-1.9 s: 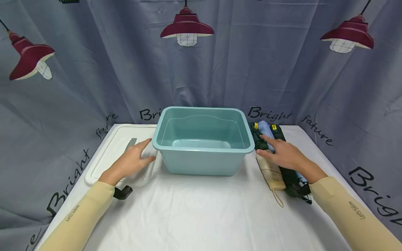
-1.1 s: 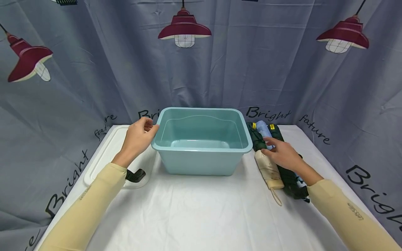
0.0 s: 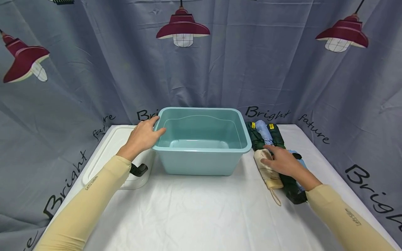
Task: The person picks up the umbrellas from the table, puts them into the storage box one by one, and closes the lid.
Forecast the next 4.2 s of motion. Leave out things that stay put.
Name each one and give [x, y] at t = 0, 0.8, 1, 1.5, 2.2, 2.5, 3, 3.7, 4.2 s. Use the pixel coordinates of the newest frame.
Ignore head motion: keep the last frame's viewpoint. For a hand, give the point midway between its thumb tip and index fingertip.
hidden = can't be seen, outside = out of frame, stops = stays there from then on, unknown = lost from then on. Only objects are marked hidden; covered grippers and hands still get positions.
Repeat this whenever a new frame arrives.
cream folded umbrella: [268, 169] [265, 170] [264, 170] [263, 170] [262, 170] [262, 170] [265, 160] [267, 140] [262, 126]
right hand: [267, 153] [268, 157] [266, 157] [262, 157] [260, 157] [260, 155] [263, 145] [265, 125] [259, 112]

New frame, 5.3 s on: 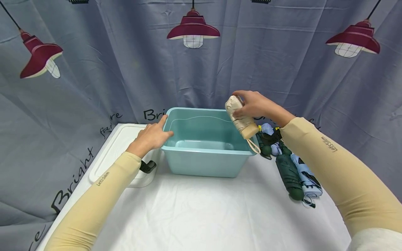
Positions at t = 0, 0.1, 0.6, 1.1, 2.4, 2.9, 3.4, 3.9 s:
cream folded umbrella: [241, 117] [238, 117] [223, 119] [213, 121] [190, 137] [184, 141] [181, 143] [178, 143]
right hand: [237, 104] [234, 104] [219, 108] [209, 111] [190, 131] [186, 142] [181, 144] [178, 145]

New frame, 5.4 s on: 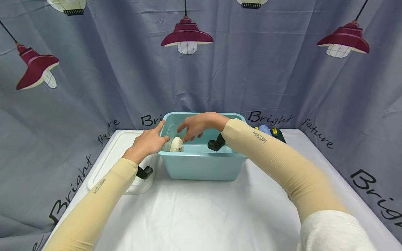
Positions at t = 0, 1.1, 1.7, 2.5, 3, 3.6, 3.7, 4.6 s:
right hand: [184, 138] [225, 132] [251, 130] [274, 134] [287, 141] [290, 150] [291, 152] [288, 159]

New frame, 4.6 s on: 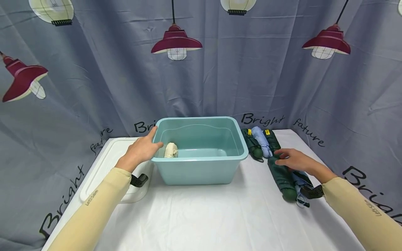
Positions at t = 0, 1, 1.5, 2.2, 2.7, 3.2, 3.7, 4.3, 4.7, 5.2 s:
dark green folded umbrella: [282, 178] [274, 177] [273, 177] [271, 173] [269, 162] [268, 149] [265, 135] [241, 122] [225, 122] [212, 125]
right hand: [280, 159] [274, 163] [272, 163] [268, 157] [265, 146] [266, 133] [263, 118] [241, 105] [224, 106] [209, 112]

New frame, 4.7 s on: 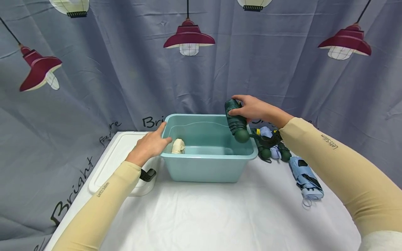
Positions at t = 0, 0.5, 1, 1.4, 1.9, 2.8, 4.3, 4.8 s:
dark green folded umbrella: [237, 121] [222, 124] [210, 128] [205, 134] [199, 140] [196, 147] [190, 148] [190, 148]
right hand: [235, 105] [219, 110] [207, 116] [201, 123] [196, 132] [196, 149] [196, 139] [211, 131]

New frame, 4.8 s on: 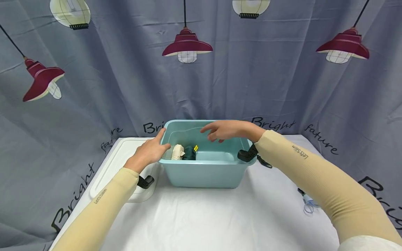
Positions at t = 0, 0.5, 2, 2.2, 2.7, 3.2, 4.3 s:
right hand: [209, 136] [241, 126] [290, 144] [291, 146] [295, 149] [300, 154] [303, 167]

